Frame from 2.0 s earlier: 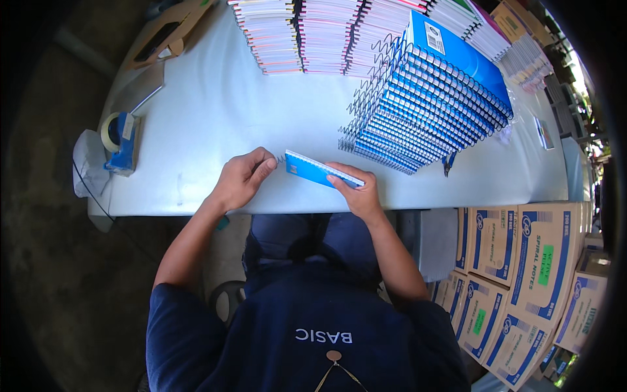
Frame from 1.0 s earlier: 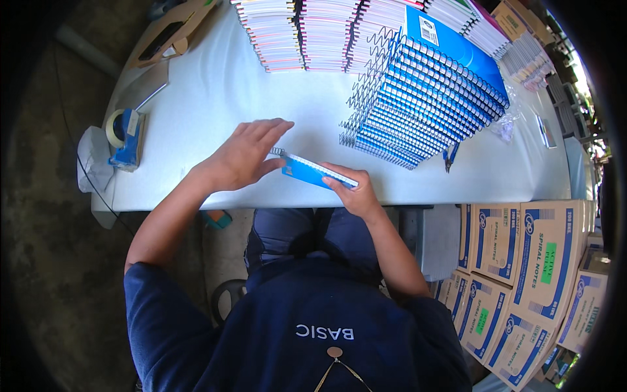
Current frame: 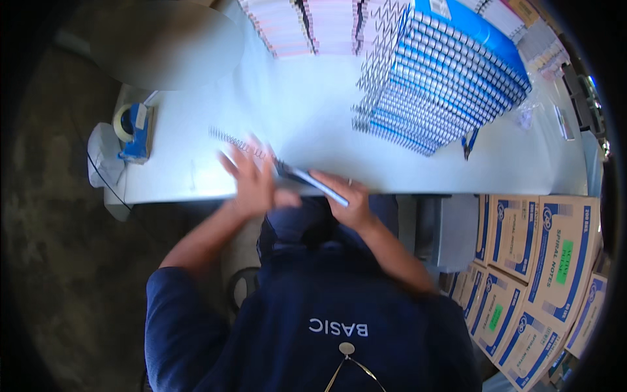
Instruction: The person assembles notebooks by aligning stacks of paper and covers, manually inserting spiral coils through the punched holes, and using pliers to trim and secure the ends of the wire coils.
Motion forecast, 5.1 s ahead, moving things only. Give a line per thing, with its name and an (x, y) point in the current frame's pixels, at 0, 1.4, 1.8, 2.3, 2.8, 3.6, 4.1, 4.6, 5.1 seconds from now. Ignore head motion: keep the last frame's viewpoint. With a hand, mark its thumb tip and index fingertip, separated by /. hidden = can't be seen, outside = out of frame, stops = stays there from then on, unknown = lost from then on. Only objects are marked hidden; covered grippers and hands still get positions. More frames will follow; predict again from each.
blue notebook: (313, 184) (315, 164) (316, 163) (314, 170) (306, 185) (304, 185) (288, 162) (299, 173) (301, 161)
black spiral coil: (247, 148) (278, 145) (260, 141) (271, 152) (279, 168) (266, 162) (279, 149) (252, 154) (297, 151)
left hand: (298, 208)/(267, 155) (280, 143)/(277, 144) (281, 141)/(284, 138) (283, 162)/(284, 138) (301, 188)/(260, 125) (314, 241)/(310, 183) (331, 223)/(308, 163) (334, 177)/(331, 165) (342, 215)/(332, 158)
right hand: (326, 184)/(313, 169) (327, 167)/(321, 153) (327, 166)/(322, 153) (326, 174)/(319, 158) (325, 182)/(310, 168) (315, 191)/(309, 173) (310, 190)/(309, 163) (313, 179)/(311, 168) (318, 175)/(312, 154)

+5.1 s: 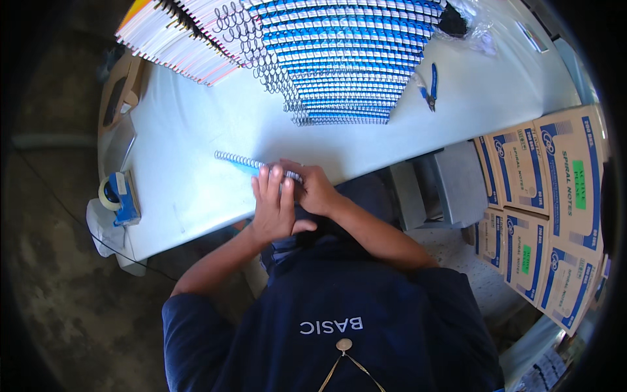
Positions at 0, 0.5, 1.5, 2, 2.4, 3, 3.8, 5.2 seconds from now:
blue notebook: (266, 173) (270, 173) (261, 179) (271, 183) outside outside outside outside
black spiral coil: (259, 166) (266, 168) (265, 176) (274, 180) hidden outside outside outside
blue-handled pliers: (429, 91) (429, 91) (429, 91) (429, 91) (429, 91) (429, 91) (432, 88) (224, 164)
left hand: (312, 216)/(282, 165) (287, 177)/(288, 161) (285, 186)/(289, 172) (288, 186)/(285, 175) unknown

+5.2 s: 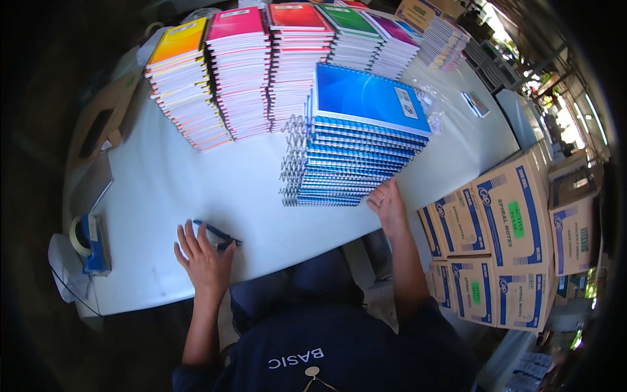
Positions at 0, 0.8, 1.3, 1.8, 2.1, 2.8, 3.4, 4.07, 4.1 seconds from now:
blue notebook: (368, 100) (377, 94) (353, 125) (354, 134) (371, 121) hidden hidden hidden hidden
black spiral coil: (367, 74) (362, 69) (345, 94) (339, 102) hidden hidden hidden hidden hidden
stack of blue spiral notebooks: (353, 149) (352, 149) (334, 177) (330, 186) (316, 208) stops
blue-handled pliers: (219, 236) (198, 253) (198, 253) (198, 253) (198, 253) (260, 287) (266, 273) stops
left hand: (229, 246)/(206, 227) (300, 164)/(308, 167) (275, 192)/(287, 190) (258, 195)/(259, 190) (210, 252)/(205, 238) (265, 253)/(288, 251) (271, 241)/(297, 245) stops
right hand: (393, 178)/(374, 178) (376, 164)/(362, 157) (362, 199)/(346, 187) (365, 212)/(347, 200) (426, 260)/(435, 228) (274, 223)/(266, 208) (269, 213)/(265, 205) (272, 208)/(270, 205) (271, 208)/(269, 205)

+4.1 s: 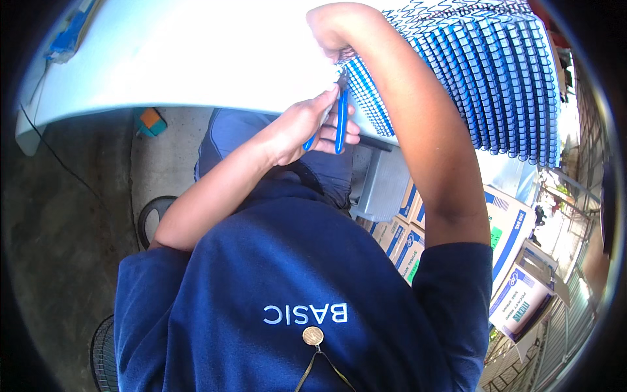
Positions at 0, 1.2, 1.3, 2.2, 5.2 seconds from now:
blue-handled pliers: (333, 111) (346, 110) (344, 103) (343, 110) (396, 101)
left hand: (331, 82)/(352, 111) (347, 76)/(365, 110) (344, 70)/(365, 103) (341, 81)/(360, 114) (380, 64)/(402, 103)

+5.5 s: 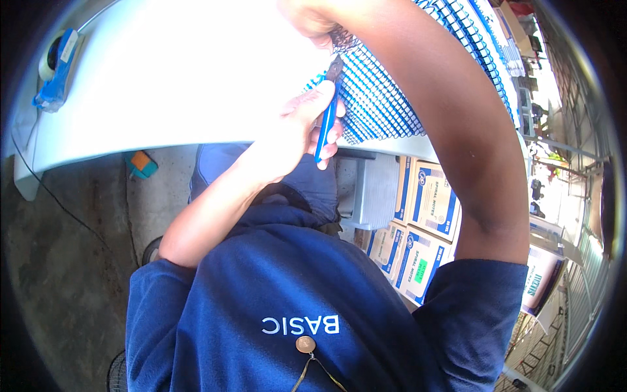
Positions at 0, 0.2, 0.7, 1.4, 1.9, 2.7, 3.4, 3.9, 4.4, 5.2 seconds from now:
blue-handled pliers: (326, 106) (342, 111) (344, 103) (185, 117) (159, 96) (402, 69) (415, 62) (407, 64) (406, 81) (373, 70)
bunch of black wire offcuts: hidden hidden hidden (255, 99) (437, 115) hidden hidden hidden hidden hidden
left hand: (323, 85)/(348, 116) (331, 81)/(362, 109) (330, 64)/(363, 105) (165, 99)/(194, 95) (157, 84)/(168, 80) (366, 11)/(437, 75) (387, 8)/(450, 72) (375, 13)/(442, 77) (376, 28)/(440, 87) (343, 24)/(407, 78)

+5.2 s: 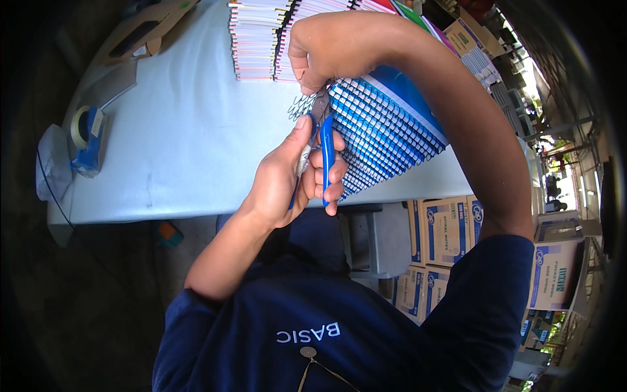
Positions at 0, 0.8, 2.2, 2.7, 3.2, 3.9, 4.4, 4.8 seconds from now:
blue-handled pliers: (317, 147) (328, 158) (319, 167) (320, 164) (309, 166) (315, 176) (315, 175) (310, 177)
left hand: (291, 119)/(343, 144) (303, 125)/(356, 147) (296, 139)/(344, 160) (299, 143)/(342, 168) (284, 144)/(329, 163) (297, 151)/(338, 174) (297, 148)/(337, 173) (293, 148)/(328, 174)
right hand: (314, 90)/(314, 81) (310, 99)/(304, 88) (313, 106)/(308, 98) (315, 111)/(304, 102) (308, 117)/(298, 111) (311, 123)/(305, 122) (315, 113)/(310, 115) (307, 113)/(308, 113)

